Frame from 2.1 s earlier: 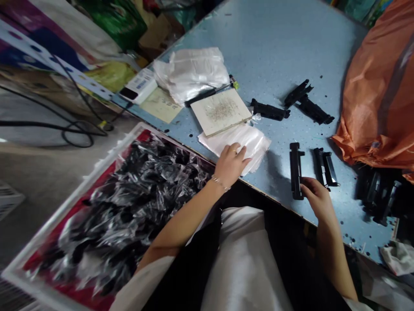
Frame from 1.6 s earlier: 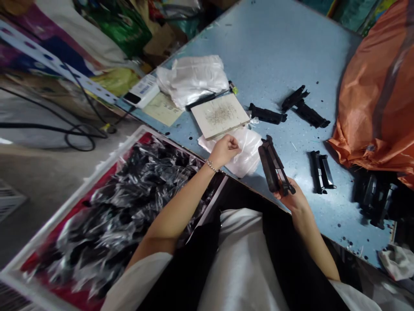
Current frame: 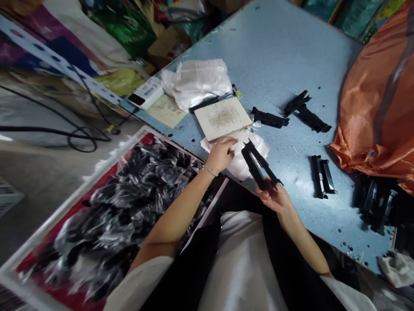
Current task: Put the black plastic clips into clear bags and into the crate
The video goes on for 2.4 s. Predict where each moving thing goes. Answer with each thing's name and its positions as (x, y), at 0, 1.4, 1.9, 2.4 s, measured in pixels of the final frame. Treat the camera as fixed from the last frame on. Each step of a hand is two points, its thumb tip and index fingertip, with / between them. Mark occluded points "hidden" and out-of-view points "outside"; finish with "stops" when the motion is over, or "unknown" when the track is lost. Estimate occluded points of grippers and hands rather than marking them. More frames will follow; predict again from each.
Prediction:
black plastic clips: (323, 176) (321, 174) (296, 168) (254, 169)
left hand: (230, 150)/(238, 141) (220, 180)/(220, 181) (242, 154)/(240, 156) (234, 154)/(242, 142)
right hand: (265, 180)/(260, 179) (325, 185)/(328, 181) (296, 184)/(293, 186) (264, 184)/(261, 183)

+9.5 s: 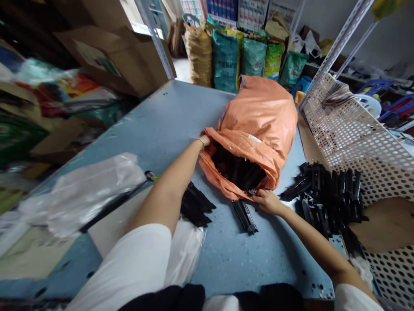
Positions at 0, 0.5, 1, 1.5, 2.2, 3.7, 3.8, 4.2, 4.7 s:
orange woven sack: (251, 140) (247, 137) (240, 142) stops
black plastic clips: (245, 216) (245, 216) (247, 226) (229, 274) (227, 269) (206, 259) (208, 259) (217, 265) hidden
right hand: (255, 202)/(250, 200) (251, 190)/(251, 190) (250, 243)/(248, 224) (243, 263)/(243, 246) (226, 301)/(233, 295) (219, 244)/(227, 238) (225, 226)/(231, 220) (247, 173)/(250, 165) unknown

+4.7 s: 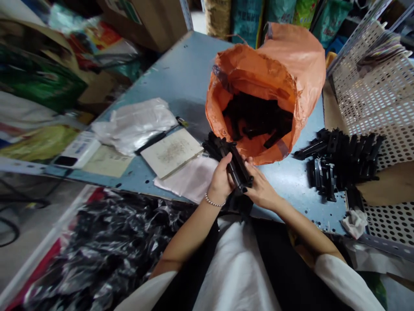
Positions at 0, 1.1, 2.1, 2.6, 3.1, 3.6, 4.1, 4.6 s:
black plastic clips: (235, 167) (220, 179) hidden hidden hidden hidden hidden hidden
black plastic clips: hidden hidden (248, 182) (248, 186) (246, 188) (244, 184) (237, 179) (229, 186)
left hand: (233, 153)/(242, 155) (224, 170)/(223, 167) (255, 177)/(253, 167) (255, 185)/(247, 164) (254, 181)/(249, 163) (252, 177)/(247, 159) (242, 170)/(239, 155) (228, 179)/(228, 170)

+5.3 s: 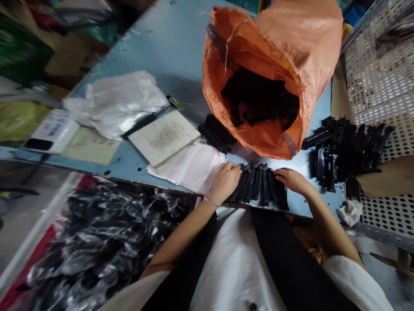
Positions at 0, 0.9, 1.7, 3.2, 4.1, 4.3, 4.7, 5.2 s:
black plastic clips: hidden hidden hidden (230, 177) (227, 167) (219, 161) (200, 140) (199, 171)
left hand: (237, 169)/(240, 165) (245, 160)/(250, 154) (247, 173)/(239, 158) (228, 169)/(232, 165) (199, 170)/(200, 172) (194, 164)/(192, 168) (181, 170)/(192, 167) (188, 178)/(195, 158)
right hand: (277, 176)/(272, 174) (244, 174)/(231, 177) (255, 161)/(254, 171) (259, 188)/(260, 174) (232, 185)/(231, 181) (225, 176)/(222, 176) (202, 156)/(204, 156) (207, 173)/(202, 186)

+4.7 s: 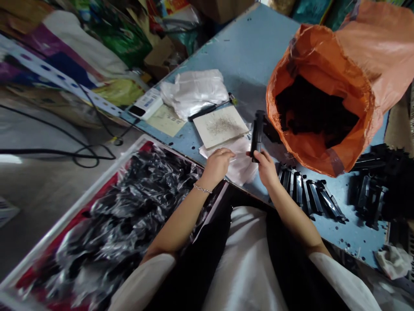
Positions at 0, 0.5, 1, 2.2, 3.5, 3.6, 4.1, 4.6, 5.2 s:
black plastic clips: (257, 136) (246, 164) (250, 148) hidden hidden hidden hidden hidden hidden
black plastic clips: hidden (279, 179) (279, 179) (282, 183) (253, 172) (247, 172) (203, 164) hidden hidden
black plastic clips: hidden hidden hidden (294, 186) (294, 186) (294, 186) (294, 186) (294, 186) (284, 182)
clear plastic bag: (237, 160) (240, 157) (246, 146) hidden hidden hidden hidden hidden hidden
clear plastic bag: hidden hidden hidden (238, 160) (241, 158) (243, 159) (204, 162) hidden hidden
left hand: (229, 159)/(237, 159) (233, 167)/(245, 152) (244, 190)/(256, 174) unknown
right hand: (255, 151)/(254, 152) (254, 167)/(244, 178) (255, 173)/(257, 173) (280, 191)/(286, 190) (262, 185)/(261, 190) (255, 185)/(255, 189) (252, 193)/(248, 184) (298, 193)/(300, 195) (287, 195)/(284, 197)

